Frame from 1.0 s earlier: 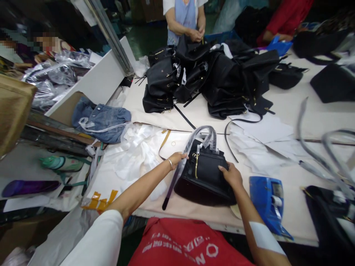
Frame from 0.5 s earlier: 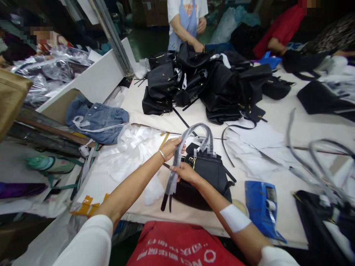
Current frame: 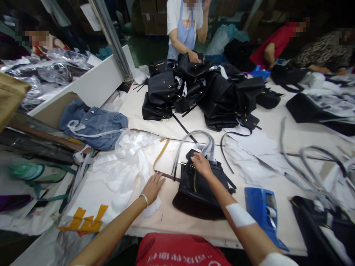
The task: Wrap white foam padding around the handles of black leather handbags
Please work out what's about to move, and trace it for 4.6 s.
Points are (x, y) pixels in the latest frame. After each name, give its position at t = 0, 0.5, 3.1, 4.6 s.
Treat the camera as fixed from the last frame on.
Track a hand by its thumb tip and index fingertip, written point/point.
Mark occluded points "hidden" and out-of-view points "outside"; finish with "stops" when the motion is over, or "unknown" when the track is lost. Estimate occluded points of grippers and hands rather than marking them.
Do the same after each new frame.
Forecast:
black leather handbag: (202, 186) (202, 188) (215, 191) (202, 199)
left hand: (158, 187)/(165, 179) (170, 183)/(172, 181) (199, 183)/(196, 183) (189, 171)/(187, 163)
right hand: (193, 159)/(193, 157) (184, 190)/(185, 182) (290, 170)/(281, 162) (197, 173)/(194, 165)

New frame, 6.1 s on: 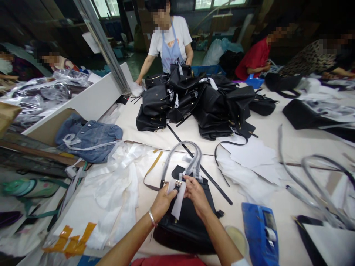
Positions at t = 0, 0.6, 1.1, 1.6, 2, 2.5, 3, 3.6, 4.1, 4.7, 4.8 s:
black leather handbag: (186, 220) (183, 221) (183, 222) (180, 222) (183, 219) (183, 222) (178, 225) (180, 227) (195, 226) (195, 222) (194, 222)
white foam padding sheet: (177, 197) (177, 198) (177, 198) (176, 197) (177, 195) (183, 194) (176, 198) (180, 196) (191, 199) (188, 202) (187, 201)
left hand: (178, 190)/(179, 183) (179, 190)/(181, 185) (178, 190)/(181, 185) (180, 195)/(183, 185) (181, 197)/(183, 188) (184, 202)/(186, 185) (179, 194)/(178, 196) (180, 193)/(179, 195) (190, 198)/(190, 200) (193, 197)/(187, 195) (192, 196)/(186, 195)
right hand: (187, 184)/(184, 179) (183, 189)/(180, 185) (184, 191)/(180, 185) (180, 187)/(179, 189) (180, 187)/(181, 192) (185, 191)/(186, 194) (183, 192)/(183, 192) (185, 193)/(185, 196) (193, 197)/(193, 198) (195, 195)/(192, 191) (195, 194)/(191, 191)

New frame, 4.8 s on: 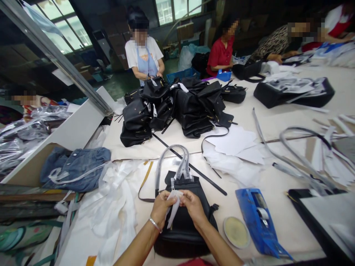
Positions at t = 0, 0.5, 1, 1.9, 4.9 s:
black leather handbag: (183, 223) (183, 224) (183, 224) (185, 224) (176, 229)
white foam padding sheet: (174, 205) (175, 204) (175, 205) (180, 197) (164, 212)
left hand: (178, 198)/(173, 199) (180, 201)/(176, 198) (180, 200)/(176, 198) (178, 208)/(184, 198) (170, 204)/(169, 204)
right hand: (181, 195)/(178, 193) (181, 196)/(178, 192) (183, 198)/(181, 196) (184, 195)/(183, 198) outside/(284, 265)

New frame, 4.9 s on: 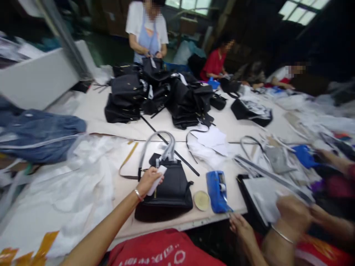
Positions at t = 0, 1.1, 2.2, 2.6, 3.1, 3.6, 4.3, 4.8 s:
white foam padding sheet: (157, 180) (158, 180) (158, 177) (155, 173) (154, 177) (151, 176) (153, 176) (157, 177)
left hand: (164, 173)/(161, 174) (166, 174)/(162, 175) (163, 169)/(162, 171) (160, 166)/(158, 168) (154, 170)/(159, 175) (150, 172)/(156, 174) (157, 176)/(157, 177) (161, 178)/(160, 178)
right hand: (231, 215)/(231, 215) (226, 226)/(226, 230) (168, 168)/(168, 162) (165, 165)/(165, 161) (162, 166)/(160, 164) (154, 177)/(154, 175) (157, 197)/(161, 178) (233, 206)/(230, 210)

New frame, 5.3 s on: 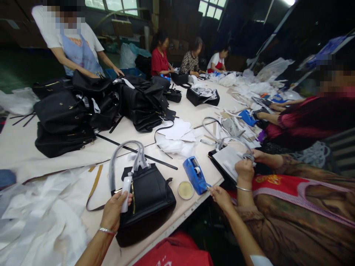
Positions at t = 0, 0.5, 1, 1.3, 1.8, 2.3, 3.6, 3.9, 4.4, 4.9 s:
black leather handbag: (146, 201) (146, 203) (140, 206) (139, 203) (139, 196) (144, 186) (148, 199) (148, 199) (148, 201) (146, 201)
white foam padding sheet: hidden hidden hidden hidden hidden hidden (150, 174) (144, 191) (140, 187) (155, 180)
left hand: (130, 193)/(130, 192) (128, 192)/(128, 192) (128, 193)/(127, 190) (128, 194)/(127, 191) (121, 184)/(126, 187) (121, 183)/(128, 186) (150, 185)/(142, 166) (144, 182)/(145, 177) (139, 180)/(140, 177) (157, 172)/(160, 170)

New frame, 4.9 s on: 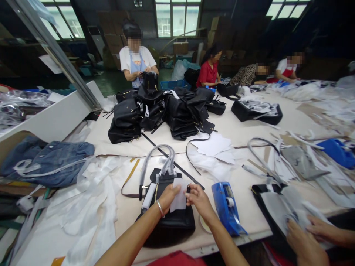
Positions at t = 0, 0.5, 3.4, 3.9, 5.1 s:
black leather handbag: (165, 213) (169, 207) hidden hidden (169, 205)
white foam padding sheet: (179, 194) (184, 192) hidden hidden (202, 191)
right hand: (188, 194)/(189, 189) (189, 187)/(192, 180) unknown

